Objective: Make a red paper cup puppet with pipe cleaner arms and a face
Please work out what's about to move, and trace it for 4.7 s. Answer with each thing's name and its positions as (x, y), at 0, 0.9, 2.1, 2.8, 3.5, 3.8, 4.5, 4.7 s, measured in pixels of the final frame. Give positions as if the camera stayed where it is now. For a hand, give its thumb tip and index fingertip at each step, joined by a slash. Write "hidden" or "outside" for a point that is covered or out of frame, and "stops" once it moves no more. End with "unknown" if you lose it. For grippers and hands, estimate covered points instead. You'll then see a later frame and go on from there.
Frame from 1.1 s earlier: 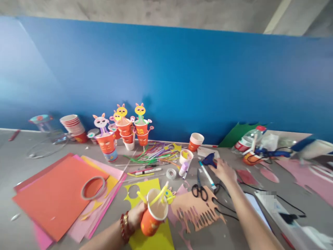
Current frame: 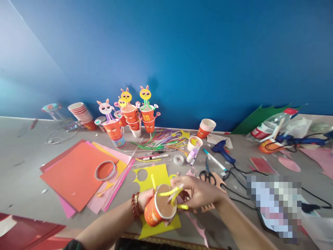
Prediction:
red paper cup with yellow pipe cleaner arms: (160, 206) (161, 202) (163, 202) (167, 188) (168, 180) (169, 183) (166, 182) (166, 181)
left hand: (160, 185)/(177, 208) (156, 182)/(177, 205) (155, 183)/(174, 203) (162, 174)/(162, 174) (165, 177)/(166, 172) (164, 177)/(165, 175) (162, 174)/(163, 175) (162, 174)/(164, 173)
right hand: (177, 211)/(172, 207) (177, 206)/(175, 199) (177, 201)/(178, 197) (179, 193)/(186, 192) (178, 188)/(183, 190) (178, 190)/(181, 192) (176, 188)/(176, 189) (173, 187)/(174, 188)

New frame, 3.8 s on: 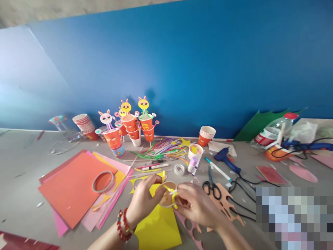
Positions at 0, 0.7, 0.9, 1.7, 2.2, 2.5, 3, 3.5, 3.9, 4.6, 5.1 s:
red paper cup with yellow pipe cleaner arms: (168, 194) (165, 194) (165, 192) (165, 193) (166, 198) (170, 205) (168, 204) (168, 202) (168, 202) (165, 199) (169, 204)
left hand: (163, 187)/(164, 186) (160, 184)/(162, 186) (160, 185)/(162, 183) (173, 206)/(167, 178) (171, 210)/(169, 185) (174, 216)/(175, 190) (175, 215)/(173, 194) (175, 216)/(173, 194) (175, 215)/(172, 193) (171, 210)/(169, 192) (175, 219)/(173, 196)
right hand: (178, 202)/(181, 205) (176, 200)/(175, 202) (172, 200)/(173, 201) (172, 203)/(176, 202) (180, 194)/(179, 196) (172, 197)/(173, 191) (173, 194)/(171, 191) (174, 195)/(172, 191) (177, 193)/(176, 191) (185, 199)/(180, 195) (176, 196)/(175, 193)

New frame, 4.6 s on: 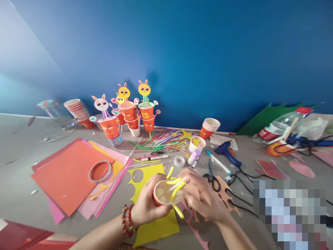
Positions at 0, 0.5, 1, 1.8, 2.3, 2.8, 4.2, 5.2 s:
left hand: (172, 203)/(170, 185) (175, 212)/(174, 189) (176, 211)/(174, 187) (177, 210)/(174, 183) (177, 211)/(173, 180) (177, 210)/(172, 182) (173, 202)/(167, 180) (173, 202)/(164, 177)
right hand: (187, 193)/(182, 190) (177, 190)/(176, 187) (173, 189)/(175, 186) (176, 188)/(175, 184) (175, 187)/(174, 184) (174, 186)/(173, 186) (176, 203)/(176, 199) (174, 199)/(177, 199)

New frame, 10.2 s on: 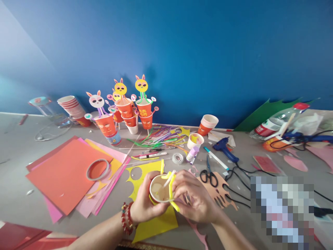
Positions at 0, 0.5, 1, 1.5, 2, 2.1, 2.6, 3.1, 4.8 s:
blue hot glue gun: (223, 147) (223, 147) (223, 147) (223, 147) (223, 147) (223, 147) (223, 147) (224, 146) (215, 209)
left hand: (168, 200)/(162, 177) (170, 203)/(161, 174) (171, 200)/(161, 172) (169, 197)/(161, 172) (169, 198)/(161, 173) (169, 197)/(161, 173) (165, 193)/(161, 174) (165, 192)/(160, 174) (172, 198)/(163, 175)
right hand: (174, 199)/(176, 200) (174, 200)/(174, 196) (174, 200)/(176, 194) (176, 196)/(176, 196) (175, 198)/(174, 196) (175, 198)/(174, 196) (196, 176)/(191, 173) (224, 147)/(227, 145) (209, 214)/(207, 216)

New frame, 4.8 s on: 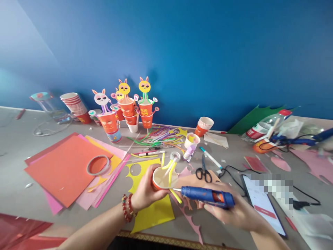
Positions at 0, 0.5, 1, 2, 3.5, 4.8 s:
blue hot glue gun: (208, 197) hidden hidden hidden (220, 146) (220, 146)

